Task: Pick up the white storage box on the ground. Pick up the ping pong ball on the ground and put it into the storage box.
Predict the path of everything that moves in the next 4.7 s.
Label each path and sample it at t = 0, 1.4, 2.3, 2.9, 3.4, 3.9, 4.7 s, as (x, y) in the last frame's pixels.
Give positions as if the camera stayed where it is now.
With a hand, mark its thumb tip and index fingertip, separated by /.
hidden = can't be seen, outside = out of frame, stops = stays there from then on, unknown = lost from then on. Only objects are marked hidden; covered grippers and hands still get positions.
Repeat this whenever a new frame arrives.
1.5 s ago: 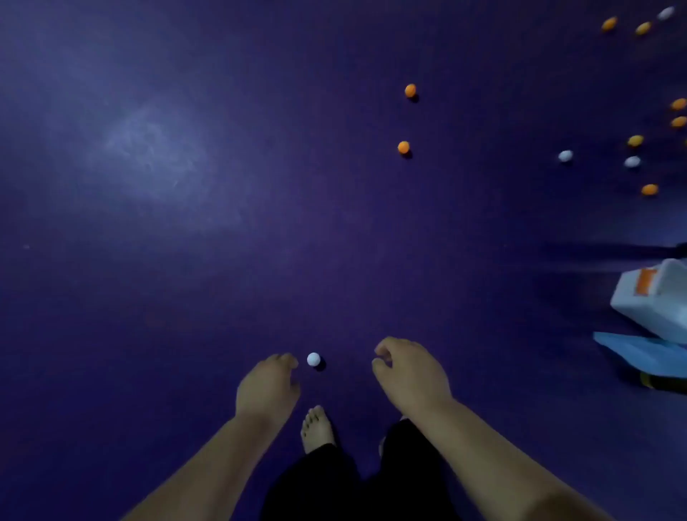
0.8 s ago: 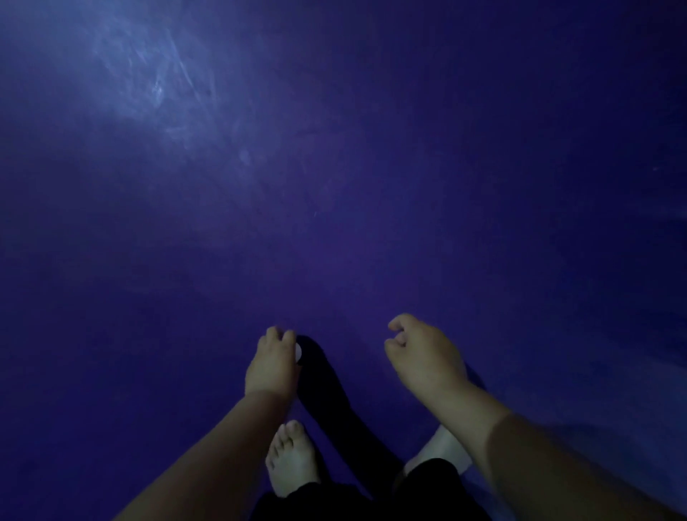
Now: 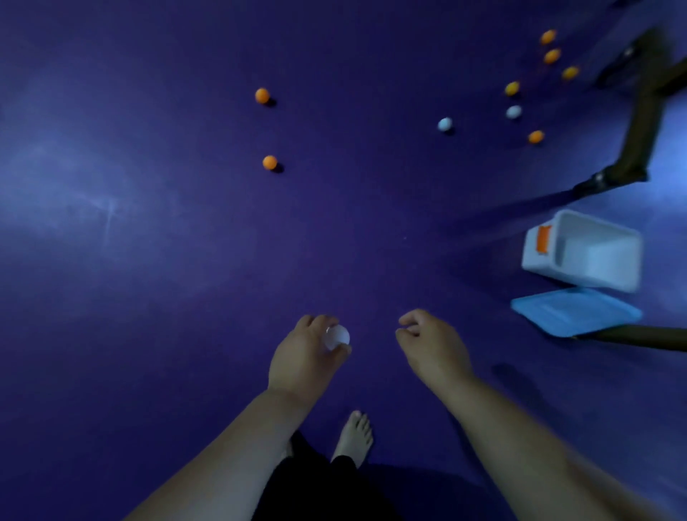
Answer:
white storage box with orange latches: (585, 251) (585, 251) (568, 243) (486, 170) (476, 165) (451, 121) (348, 93)
white ping pong ball: (337, 338) (586, 194) (554, 223) (459, 174) (454, 160) (427, 129) (321, 105)
white ping pong ball: (445, 125) (445, 125) (445, 125) (445, 125) (439, 131) (443, 95) (317, 78)
left hand: (344, 339)/(337, 316) (589, 192)/(591, 182) (552, 220)/(565, 216) (441, 120)/(448, 113) (442, 125)/(443, 124) (441, 94)/(453, 74) (281, 166)/(276, 159)
right hand: (402, 325)/(399, 318) (596, 228)/(593, 222) (547, 255)/(546, 257) (496, 193)/(495, 191) (495, 178)/(493, 176) (472, 134)/(469, 130) (365, 101)/(364, 98)

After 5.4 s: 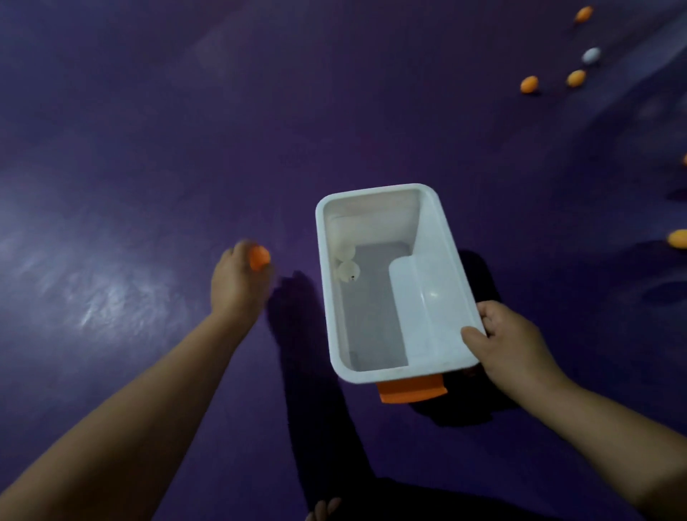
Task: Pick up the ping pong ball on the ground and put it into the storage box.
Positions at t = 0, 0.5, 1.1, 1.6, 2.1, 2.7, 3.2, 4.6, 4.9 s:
white storage box with orange latches: (397, 284) (411, 264) (505, 210) (591, 197) (655, 217) (644, 210) (635, 215) (668, 190) (682, 166)
white ping pong ball: (348, 272) (368, 262) (456, 218) (561, 202) (676, 236) (671, 227) (647, 213) (658, 178) (669, 170)
white ping pong ball: (343, 249) (385, 221) (441, 183) (513, 181) (626, 232) (621, 212) (613, 196) (593, 186) (609, 176)
orange ping pong ball: (329, 359) (388, 299) (464, 281) (546, 242) (670, 270) (673, 262) (652, 250) (644, 191) (652, 186)
orange ping pong ball: (259, 257) (412, 292) (489, 269) (563, 225) (686, 253) (681, 243) (656, 230) (668, 191) (674, 185)
orange ping pong ball: outside outside outside outside outside outside outside (654, 239) (646, 216)
white ping pong ball: outside outside outside outside outside outside outside (666, 180) (678, 169)
yellow-orange ping pong ball: (678, 238) (678, 238) (678, 238) (678, 238) (678, 238) (678, 238) (678, 238) (561, 238) (569, 226)
left hand: (268, 264)/(256, 249) (362, 222)/(341, 194) (463, 210)/(457, 197) (543, 204)/(563, 187) (606, 215)/(615, 190) (605, 212)/(609, 192) (595, 217)/(587, 212) (629, 186)/(629, 171) (637, 166)/(640, 158)
right hand: (465, 328)/(459, 326) (488, 300)/(479, 297) (588, 265)/(582, 264) (648, 261)/(639, 258) outside outside outside outside outside

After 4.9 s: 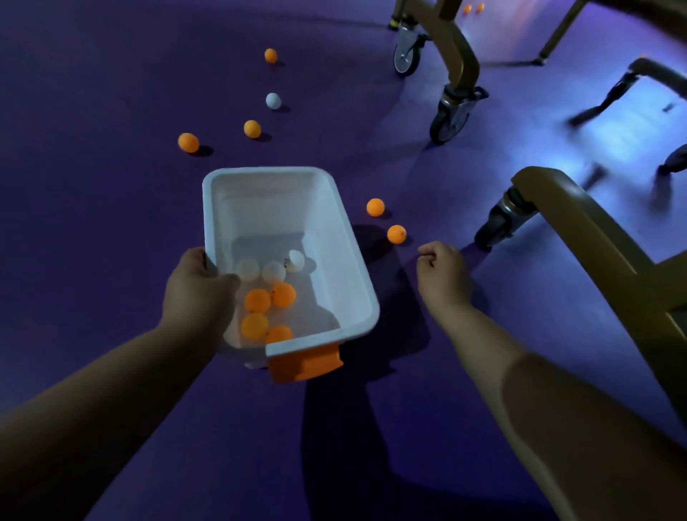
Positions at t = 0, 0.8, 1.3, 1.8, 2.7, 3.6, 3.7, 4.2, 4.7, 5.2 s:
white storage box with orange latches: (288, 263) (288, 261) (287, 262) (287, 260) (285, 258) (280, 258) (283, 257) outside hidden hidden
white ping pong ball: (274, 272) (284, 250) (280, 256) (259, 247) (262, 255) (255, 260) (258, 264) outside hidden hidden
white ping pong ball: (248, 270) (262, 246) (251, 249) (249, 231) (254, 237) (246, 242) (249, 245) outside hidden hidden
orange ping pong ball: (258, 301) (287, 309) (282, 323) (266, 320) (269, 319) (268, 329) (272, 330) outside hidden hidden
orange ping pong ball: (282, 294) (291, 288) (289, 292) (259, 297) (253, 304) (250, 314) (256, 317) outside hidden hidden
orange ping pong ball: (279, 335) (310, 301) (304, 310) (285, 307) (271, 295) (266, 303) (270, 307) outside hidden hidden
white ping pong ball: (294, 261) (278, 232) (274, 235) (277, 236) (277, 240) (272, 242) (275, 245) (33, 197) hidden hidden
yellow-orange ping pong ball: (254, 327) (278, 337) (269, 351) (268, 354) (275, 358) (284, 347) (291, 343) (123, 377) hidden hidden
yellow-orange ping pong ball: (431, 244) (410, 218) (237, 267) (237, 249) (241, 249) (232, 256) (235, 259) outside hidden hidden
orange ping pong ball: (396, 234) (396, 234) (396, 234) (391, 231) (285, 257) (280, 261) (285, 263) (25, 238) hidden hidden
orange ping pong ball: (376, 207) (376, 207) (376, 207) (376, 207) (372, 206) (256, 286) (228, 286) outside hidden hidden
left hand: (229, 276)/(225, 267) (213, 275)/(217, 268) (210, 274)/(212, 267) (207, 274)/(214, 271) (215, 267)/(218, 271) (208, 269)/(210, 270) (208, 270)/(208, 270) outside unknown
right hand: (428, 259)/(421, 250) (405, 214)/(412, 206) (406, 223)/(403, 227) (387, 233)/(391, 218) (372, 218)/(372, 198) (337, 205)/(354, 191) (323, 236)/(337, 238) (114, 239)/(121, 233) unknown

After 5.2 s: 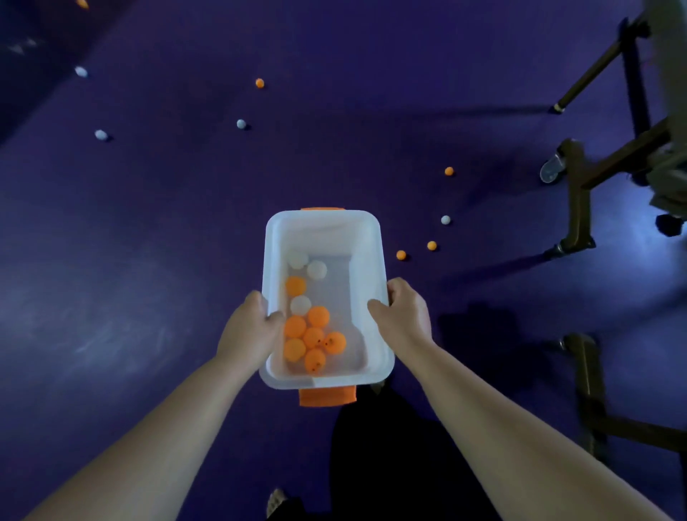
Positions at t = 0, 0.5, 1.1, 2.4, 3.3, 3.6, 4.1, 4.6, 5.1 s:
white storage box with orange latches: (326, 299) (368, 172) (374, 147) (380, 195) (394, 204) (394, 201) (403, 149) (414, 109) (409, 129)
white ping pong ball: (301, 305) (354, 157) (363, 127) (371, 183) (385, 191) (383, 189) (390, 137) (403, 95) (399, 118)
white ping pong ball: (297, 259) (365, 138) (372, 128) (377, 181) (390, 190) (389, 187) (397, 134) (401, 124) (405, 116)
orange ping pong ball: (315, 361) (367, 198) (379, 161) (385, 203) (399, 210) (397, 209) (404, 159) (417, 118) (414, 135)
orange ping pong ball: (313, 337) (363, 183) (372, 147) (379, 194) (392, 202) (391, 200) (397, 149) (411, 107) (407, 128)
orange ping pong ball: (334, 343) (379, 188) (379, 154) (384, 198) (398, 205) (396, 204) (404, 153) (417, 112) (412, 131)
white ping pong ball: (317, 270) (380, 147) (379, 134) (382, 185) (396, 193) (394, 191) (403, 138) (416, 96) (410, 119)
yellow-orange ping pong ball: (294, 349) (351, 190) (370, 155) (378, 201) (392, 207) (390, 205) (397, 157) (410, 115) (408, 134)
yellow-orange ping pong ball: (295, 286) (366, 151) (371, 136) (376, 187) (390, 195) (389, 193) (396, 141) (409, 99) (405, 121)
orange ping pong ball: (318, 317) (367, 166) (378, 143) (383, 191) (396, 199) (395, 197) (404, 143) (416, 103) (410, 124)
orange ping pong ball: (295, 327) (352, 171) (365, 141) (373, 191) (387, 198) (385, 196) (391, 144) (404, 101) (402, 124)
orange ping pong ball: (401, 255) (401, 255) (401, 255) (370, 242) (390, 243) (391, 239) (413, 201) (407, 162) (403, 175)
yellow-orange ping pong ball: (432, 245) (432, 245) (432, 245) hidden hidden (437, 210) (403, 152) (409, 95) (400, 117)
white ping pong ball: (445, 220) (445, 220) (445, 220) (445, 220) (445, 220) (434, 206) (388, 160) (402, 118) (401, 136)
left hand: (276, 309)/(265, 317) (331, 178)/(325, 183) (355, 150)/(351, 150) (366, 201)/(367, 200) (382, 205)/(378, 206) (381, 203)/(377, 204) (388, 153)/(384, 154) (398, 111)/(394, 112) (397, 131)/(394, 132)
right hand: (375, 303)/(380, 303) (414, 175)/(413, 186) (424, 192)/(419, 194) (417, 203)/(418, 204) (438, 217)/(448, 213) (428, 200)/(433, 202) (418, 140)/(417, 143) (456, 130)/(452, 129) (449, 159)/(446, 158)

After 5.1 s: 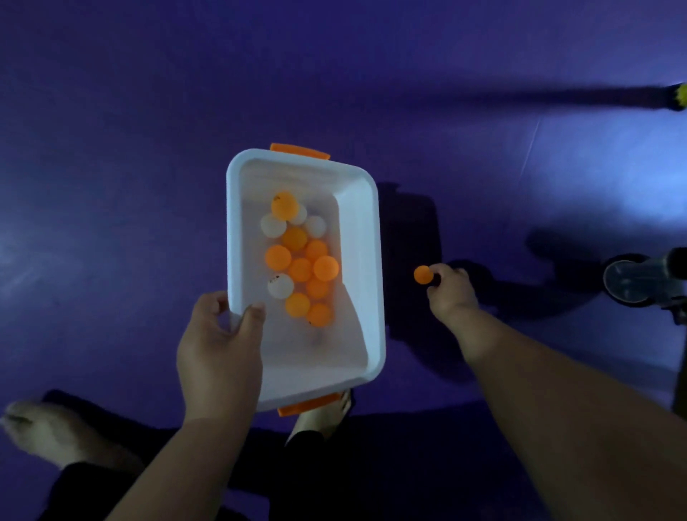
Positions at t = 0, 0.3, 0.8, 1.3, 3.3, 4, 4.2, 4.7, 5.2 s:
white storage box with orange latches: (306, 277) (277, 262) (101, 209) hidden outside outside outside outside outside
white ping pong ball: (273, 224) (247, 220) (41, 162) hidden outside outside outside outside hidden
white ping pong ball: (297, 215) (270, 213) (68, 141) hidden outside outside outside outside hidden
orange ping pong ball: (319, 315) (285, 299) (122, 261) outside outside outside outside outside hidden
orange ping pong ball: (301, 270) (270, 260) (92, 210) hidden outside outside outside outside outside
orange ping pong ball: (318, 287) (284, 277) (116, 229) hidden outside outside outside outside hidden
white ping pong ball: (315, 227) (284, 224) (94, 152) hidden outside outside outside outside hidden
yellow-orange ping pong ball: (297, 305) (267, 291) (94, 254) outside outside outside outside outside outside
yellow-orange ping pong ball: (294, 238) (266, 234) (74, 173) hidden outside outside outside outside hidden
orange ping pong ball: (316, 251) (284, 245) (105, 183) hidden outside outside outside outside hidden
orange ping pong ball: (278, 258) (251, 249) (60, 200) hidden outside outside outside outside outside
orange ping pong ball: (326, 269) (277, 256) (2, 176) hidden hidden hidden hidden hidden hidden
yellow-orange ping pong ball: (283, 206) (258, 205) (44, 132) hidden outside outside outside hidden hidden
white ping pong ball: (280, 286) (254, 274) (86, 236) outside outside outside outside outside outside
orange ping pong ball: (423, 275) (411, 276) (202, 200) outside outside outside outside outside outside
left hand: (253, 298)/(243, 300) (229, 281)/(220, 282) (36, 250)/(31, 253) unknown
right hand: (436, 286)/(430, 266) (409, 288)/(404, 264) (123, 197)/(168, 165) outside outside outside outside unknown

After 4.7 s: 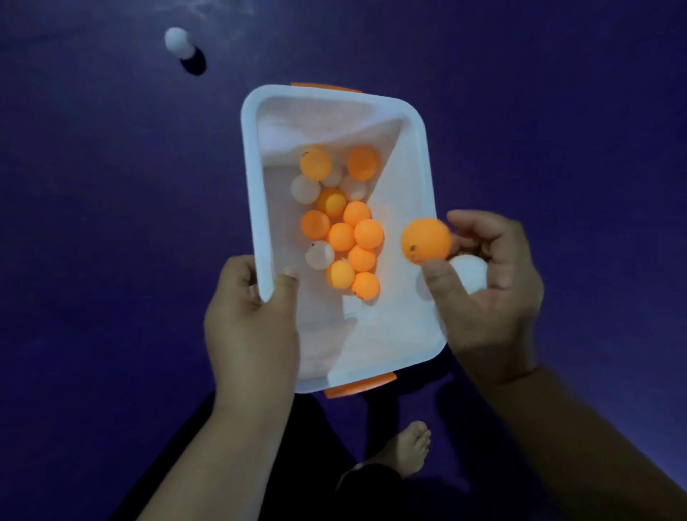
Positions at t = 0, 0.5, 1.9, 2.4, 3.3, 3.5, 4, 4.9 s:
white storage box with orange latches: (346, 236) (149, 134) outside outside outside outside hidden outside
white ping pong ball: (305, 189) (83, 103) outside outside outside outside hidden outside
white ping pong ball: (333, 175) (98, 64) hidden outside outside outside hidden outside
orange ping pong ball: (366, 286) (194, 165) outside outside outside outside hidden outside
orange ping pong ball: (341, 236) (148, 127) outside outside outside outside hidden outside
orange ping pong ball: (362, 258) (176, 135) outside outside outside outside hidden outside
white ping pong ball: (354, 188) (125, 70) hidden outside outside outside hidden outside
yellow-orange ping pong ball: (340, 274) (167, 164) outside outside outside outside hidden outside
yellow-orange ping pong ball: (332, 202) (123, 98) outside outside outside outside hidden outside
orange ping pong ball: (356, 214) (145, 95) outside outside outside outside hidden outside
orange ping pong ball: (315, 224) (108, 129) outside outside outside outside hidden outside
orange ping pong ball: (368, 233) (168, 106) outside outside outside outside hidden outside
yellow-orange ping pong ball: (316, 163) (76, 69) outside outside outside outside hidden outside
white ping pong ball: (320, 255) (131, 154) outside outside outside outside hidden outside
orange ping pong ball: (362, 163) (113, 36) outside outside outside outside hidden outside
white ping pong ball: (467, 274) (183, 136) outside outside outside outside outside outside
orange ping pong ball: (426, 241) (152, 116) outside outside outside outside outside outside
white ping pong ball: (179, 43) (179, 43) (247, 102) (297, 3) outside outside outside outside
left hand: (287, 263)/(286, 273) (115, 187)/(119, 196) outside outside outside outside unknown
right hand: (435, 253)/(457, 218) (192, 6)/(176, 10) unknown

